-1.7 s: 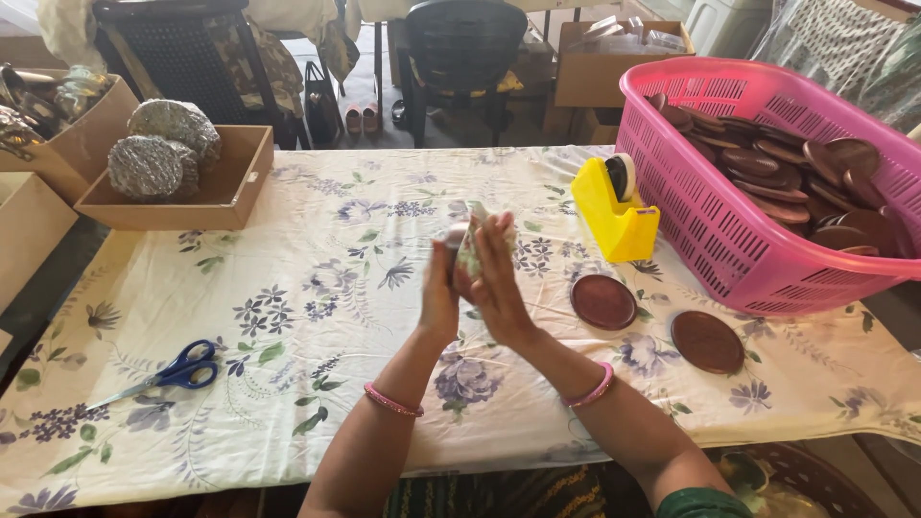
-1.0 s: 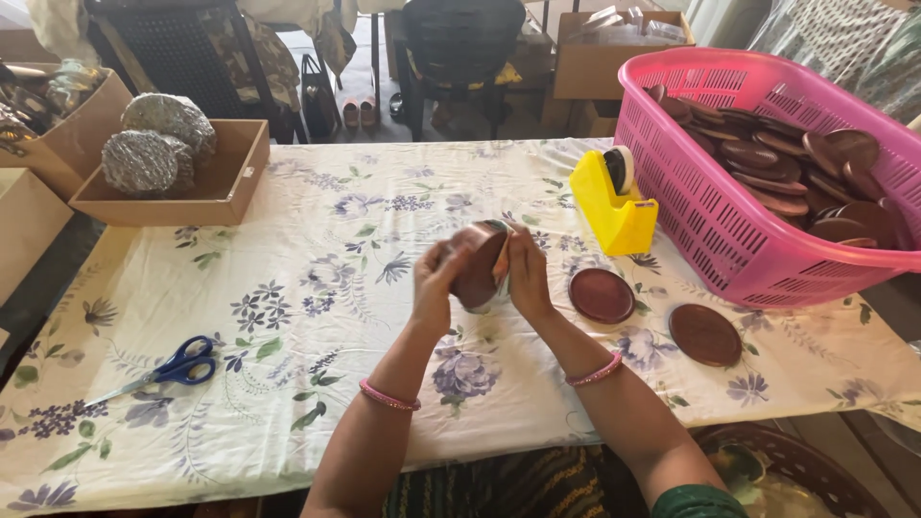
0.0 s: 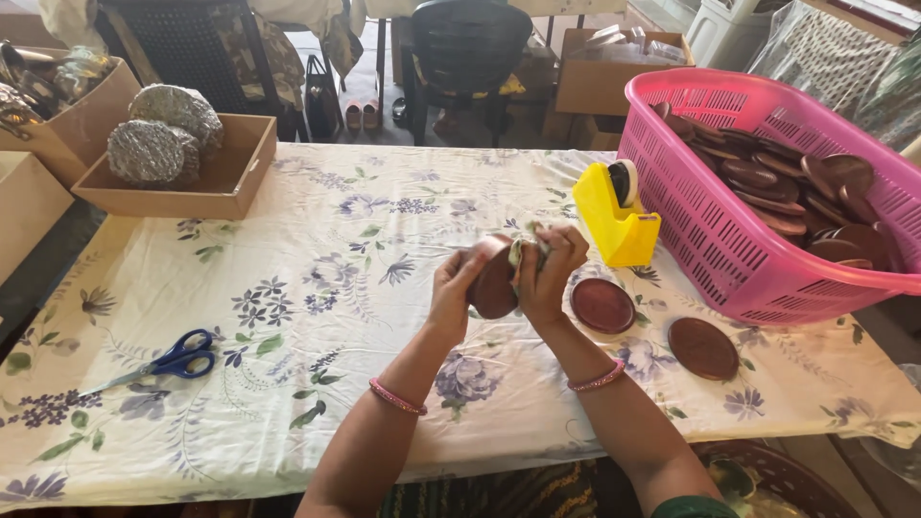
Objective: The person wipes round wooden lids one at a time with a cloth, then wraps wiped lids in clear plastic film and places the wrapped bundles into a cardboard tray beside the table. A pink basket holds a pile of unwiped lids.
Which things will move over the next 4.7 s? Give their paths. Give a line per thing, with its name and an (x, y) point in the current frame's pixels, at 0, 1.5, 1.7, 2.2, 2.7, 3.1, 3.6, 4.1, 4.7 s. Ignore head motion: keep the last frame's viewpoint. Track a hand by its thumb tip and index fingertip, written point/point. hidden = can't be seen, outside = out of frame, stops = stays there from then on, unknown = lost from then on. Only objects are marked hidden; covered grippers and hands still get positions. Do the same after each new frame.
round dark wooden lid with deep rim: (492, 276) (461, 245) (481, 268) (494, 263) (481, 244) (470, 262) (461, 269) (457, 260) (454, 262)
pale green patterned wiping cloth: (527, 252) (490, 237) (499, 254) (519, 291) (511, 293) (514, 291) (461, 302) (475, 301) (470, 274)
left hand: (476, 256)/(482, 255) (414, 249)/(465, 227) (511, 289)/(495, 260) (477, 264)/(484, 250) (502, 282)/(499, 255) (450, 250)/(440, 238) (419, 240)/(448, 248) (441, 243)/(451, 235) (439, 243)/(457, 238)
right hand: (524, 248)/(536, 233) (464, 285)/(452, 262) (496, 261)/(494, 241) (534, 238)/(496, 239) (531, 246)/(497, 233) (506, 249)/(500, 243) (457, 312)/(460, 284) (475, 312)/(464, 285) (448, 316)/(464, 278)

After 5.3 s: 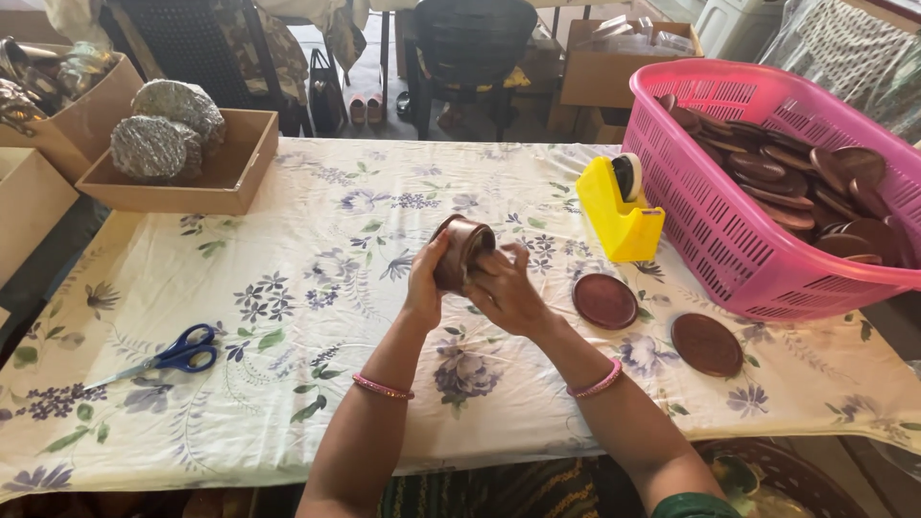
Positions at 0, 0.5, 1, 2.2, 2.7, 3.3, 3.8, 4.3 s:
pale green patterned wiping cloth: (476, 259) (512, 250) (500, 257) (480, 276) (500, 257) (489, 261) (487, 273) (494, 279)
left hand: (440, 235)/(462, 229) (446, 235)/(459, 228) (459, 243)/(465, 228) (452, 248)/(463, 232) (468, 253)/(451, 216) (452, 243)/(464, 226) (451, 244)/(467, 229) (465, 251)/(466, 226)
right hand: (465, 294)/(465, 279) (502, 254)/(501, 236) (495, 260)/(492, 256) (491, 283)/(485, 267) (498, 270)/(505, 254) (454, 310)/(472, 262) (485, 288)/(478, 279) (485, 283)/(479, 253)

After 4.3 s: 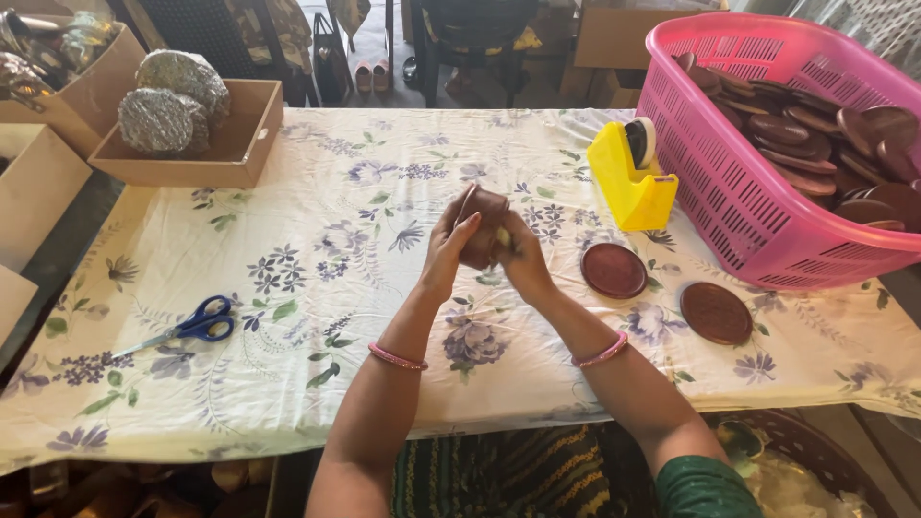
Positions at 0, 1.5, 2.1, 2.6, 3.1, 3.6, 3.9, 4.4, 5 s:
round dark wooden lid with deep rim: (482, 227) (476, 233) (465, 239) (476, 247) (492, 247) (496, 250) (494, 244) (492, 241) (475, 236)
pale green patterned wiping cloth: (501, 245) (496, 237) (480, 227) (500, 223) (511, 218) (516, 219) (520, 218) (523, 218) (492, 236)
left hand: (471, 216)/(473, 192) (470, 217)/(474, 197) (459, 216)/(466, 201) (477, 226)/(484, 212) (494, 236)/(492, 200) (496, 237)/(490, 197) (496, 235)/(493, 199) (497, 241)/(494, 202) (467, 218)/(476, 203)
right hand: (491, 249)/(485, 219) (490, 256)/(486, 233) (501, 240)/(477, 222) (509, 234)/(507, 211) (515, 225)/(518, 204) (517, 233)/(519, 207) (517, 231)/(522, 203) (516, 231)/(526, 212) (493, 261)/(484, 250)

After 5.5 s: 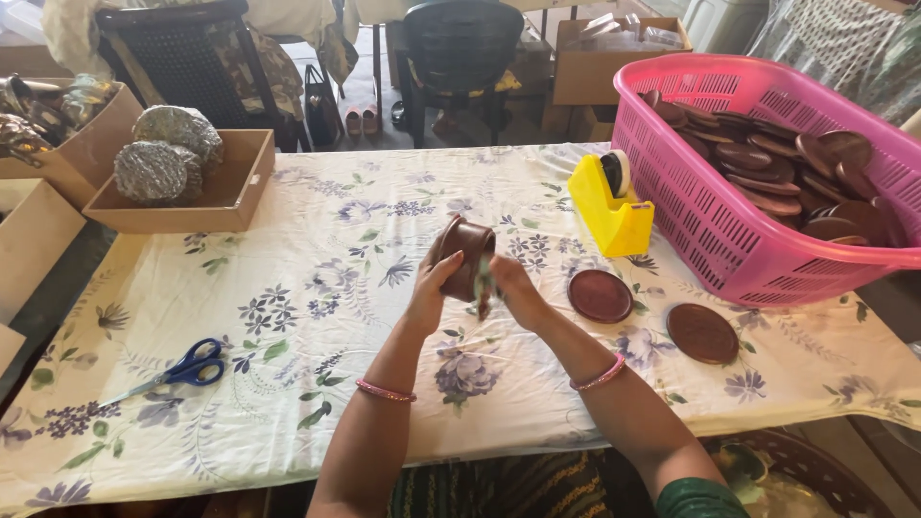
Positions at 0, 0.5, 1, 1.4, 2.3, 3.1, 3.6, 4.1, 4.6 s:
pale green patterned wiping cloth: (484, 282) (483, 283) (480, 275) (499, 240) (502, 242) (470, 268) (473, 277) (487, 286) (477, 263)
left hand: (459, 256)/(459, 219) (453, 252)/(452, 220) (448, 243)/(454, 227) (440, 240)/(445, 223) (474, 262)/(475, 232) (435, 239)/(458, 236) (443, 243)/(458, 232) (462, 259)/(455, 220) (435, 241)/(457, 229)
right hand: (481, 276)/(487, 287) (470, 294)/(468, 276) (484, 282)/(466, 269) (500, 262)/(502, 236) (501, 266)/(505, 246) (481, 279)/(475, 266) (475, 281)/(476, 269) (479, 277)/(476, 242) (454, 310)/(456, 269)

